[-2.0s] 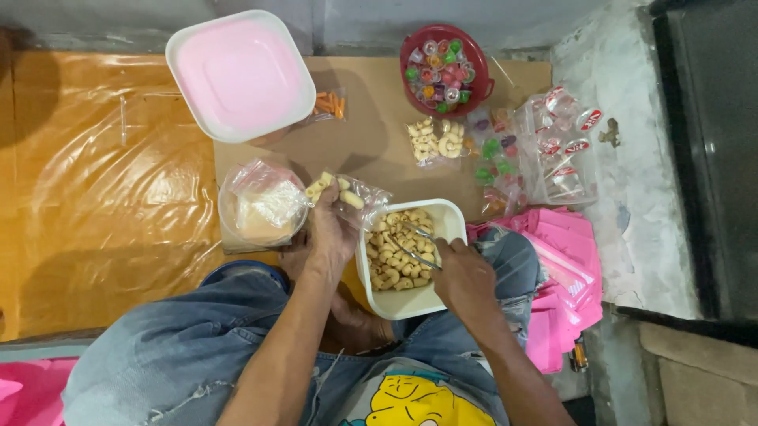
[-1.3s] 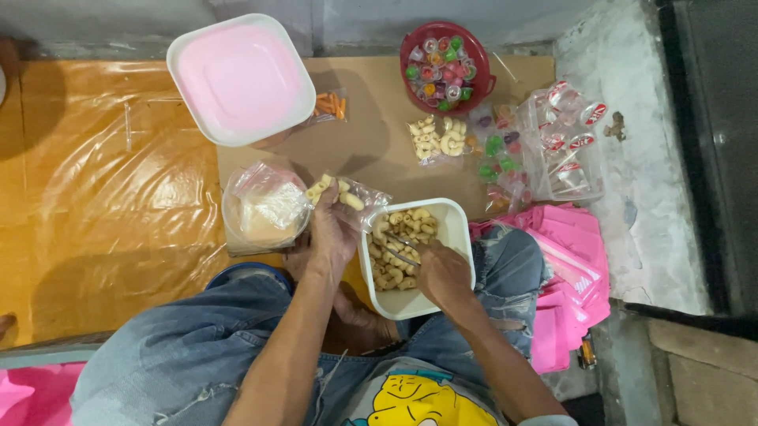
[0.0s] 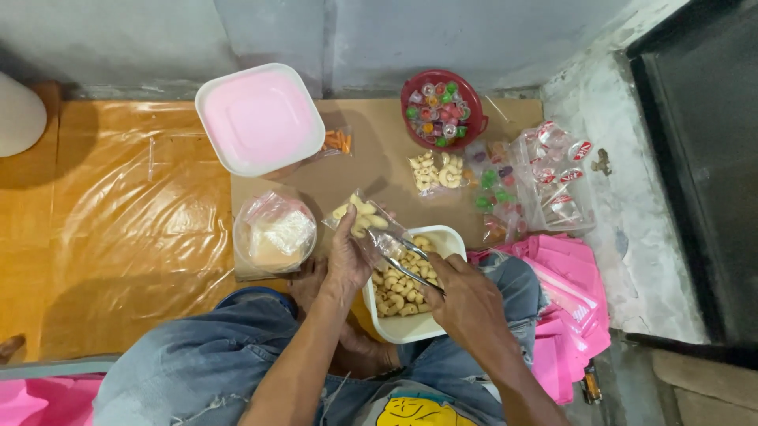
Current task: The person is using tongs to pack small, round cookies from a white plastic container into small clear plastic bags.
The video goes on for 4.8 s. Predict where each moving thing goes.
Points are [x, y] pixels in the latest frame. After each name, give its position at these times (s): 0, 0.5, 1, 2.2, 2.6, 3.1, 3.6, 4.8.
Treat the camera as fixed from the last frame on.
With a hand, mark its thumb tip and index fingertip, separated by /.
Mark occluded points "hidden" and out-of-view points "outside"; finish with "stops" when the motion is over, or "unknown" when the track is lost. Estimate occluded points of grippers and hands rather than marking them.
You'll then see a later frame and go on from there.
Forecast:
metal tongs: [412, 262] [441, 272] [423, 273] [414, 251] [455, 265] [433, 264] [438, 269] [425, 240]
left hand: [351, 203]/[377, 204] [358, 210]/[358, 205] [362, 209]/[363, 209] [374, 216]/[383, 219] [367, 215]/[372, 215] [366, 214]/[370, 213] [363, 214]/[368, 215] [363, 210]/[363, 212]
right hand: [424, 292]/[428, 257] [452, 299]/[454, 268] [440, 291]/[442, 285] [436, 283]/[436, 243] [470, 290]/[470, 262] [444, 262]/[449, 259] [453, 281]/[453, 278] [462, 258]/[467, 262]

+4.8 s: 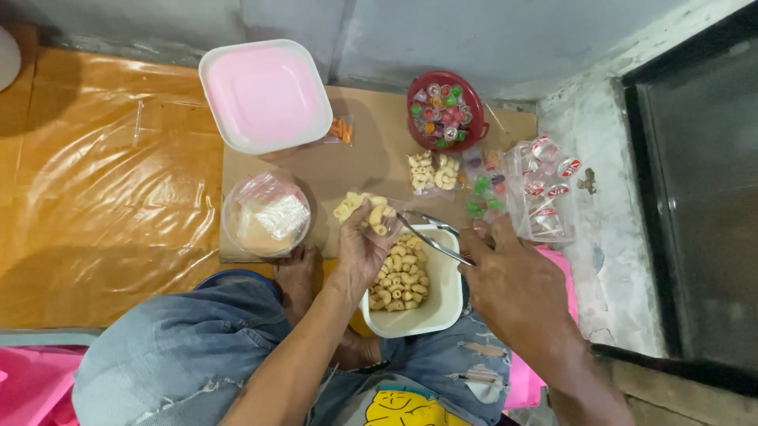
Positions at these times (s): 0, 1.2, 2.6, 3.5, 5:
metal tongs: [436, 237] [464, 278] [448, 309] stops
small clear bag of cookies: [368, 213] [383, 213] [462, 256] [455, 290] [445, 289]
left hand: [372, 201]/[371, 203] [390, 207]/[389, 202] [401, 208]/[450, 215] [470, 272]/[464, 246] [456, 270]/[444, 238]
right hand: [475, 258]/[477, 262] [475, 310]/[484, 277] [499, 247]/[495, 251] [479, 267]/[474, 267] [469, 269]/[466, 270]

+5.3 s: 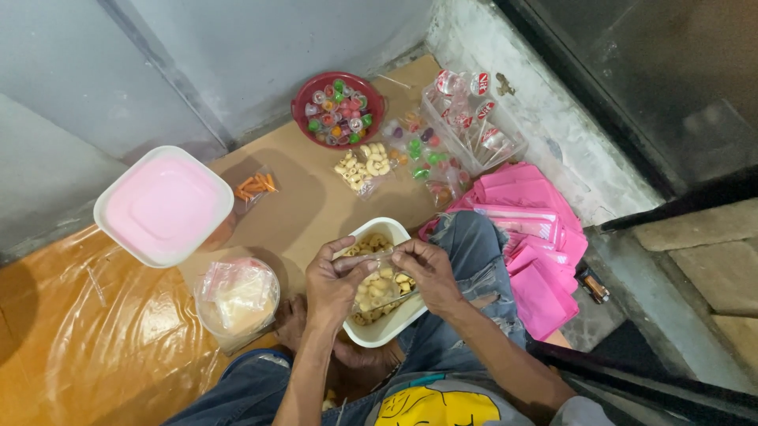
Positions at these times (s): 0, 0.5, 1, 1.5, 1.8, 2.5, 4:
left hand: [378, 265]/[356, 239] [375, 264]/[354, 241] [380, 266]/[358, 240] [377, 269]/[361, 238] [376, 266]/[357, 241] [376, 268]/[364, 248] [359, 263]/[349, 278]
right hand: [391, 253]/[392, 255] [386, 255]/[385, 256] [380, 263]/[380, 262] [379, 268]/[377, 267] [385, 259]/[383, 260] [383, 265]/[382, 256] [408, 268]/[408, 272]

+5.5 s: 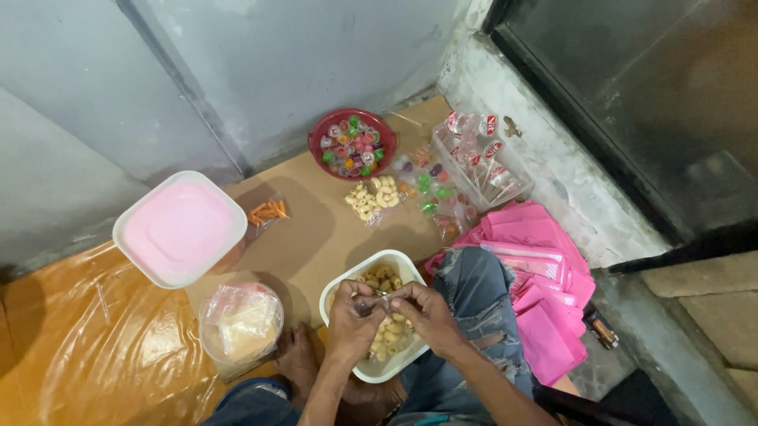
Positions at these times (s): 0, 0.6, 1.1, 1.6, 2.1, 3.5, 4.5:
small clear bag of cookies: [390, 328] [391, 322] [389, 330] [376, 320] [374, 317] [395, 221] [395, 221]
left hand: [385, 306]/[371, 296] [372, 294]/[356, 286] [382, 293]/[380, 304] [356, 286]/[349, 294] [360, 283]/[345, 287] [288, 278]/[284, 292] [233, 310]/[220, 332]
right hand: [393, 302]/[392, 302] [411, 286]/[408, 299] [402, 294]/[407, 307] [382, 321]/[380, 302] [371, 335]/[369, 313] [395, 340]/[389, 303] [401, 334]/[400, 308]

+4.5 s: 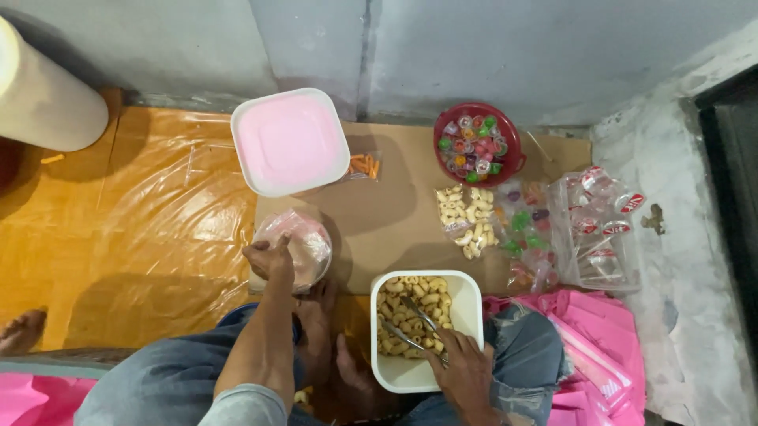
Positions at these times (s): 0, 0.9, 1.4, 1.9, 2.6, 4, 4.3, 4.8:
metal tongs: [424, 331] [419, 325] [424, 317] [422, 314] [423, 312] [420, 311] [421, 310] [440, 344]
small empty clear plastic bag: hidden hidden hidden hidden hidden [308, 248] [288, 225] [363, 225]
pack of clear plastic bags: [295, 246] [296, 250] [295, 251] [293, 250] [284, 255] [286, 251] [299, 262] [299, 262]
left hand: [284, 235]/[264, 248] [281, 264]/[273, 258] [283, 256]/[287, 262] [293, 257]/[285, 259] [287, 257]/[282, 257] [321, 262]/[318, 273] [287, 228]/[288, 231] [386, 248]/[352, 266]
right hand: [425, 353]/[438, 329] [428, 347]/[439, 323] [431, 339]/[443, 321] [429, 337]/[442, 320] [427, 337]/[444, 322] [426, 336]/[443, 317] [428, 336]/[443, 318] [459, 385]/[462, 358]

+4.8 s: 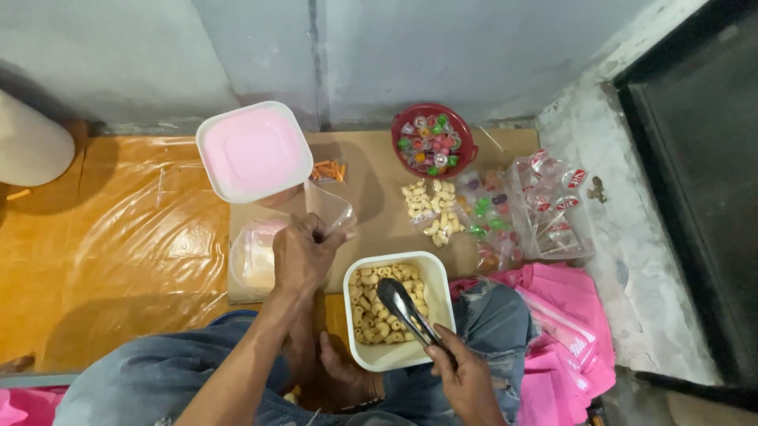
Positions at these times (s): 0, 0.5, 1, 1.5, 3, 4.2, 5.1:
metal tongs: [413, 317] [394, 301] [400, 291] [407, 294] [380, 290] [429, 317] [415, 310]
small empty clear plastic bag: [328, 211] [355, 240] [360, 240] [376, 238] [361, 259] [325, 245] [323, 249]
left hand: [351, 230]/[321, 248] [350, 264]/[341, 265] [366, 264]/[353, 266] [370, 272]/[372, 263] [389, 261]/[384, 255] [334, 224]/[343, 235] [320, 224]/[335, 237]
right hand: [434, 351]/[435, 328] [413, 334]/[409, 319] [419, 327]/[412, 324] [423, 325]/[427, 312] [391, 312]/[391, 294] [439, 325]/[448, 326] [432, 334]/[437, 315]

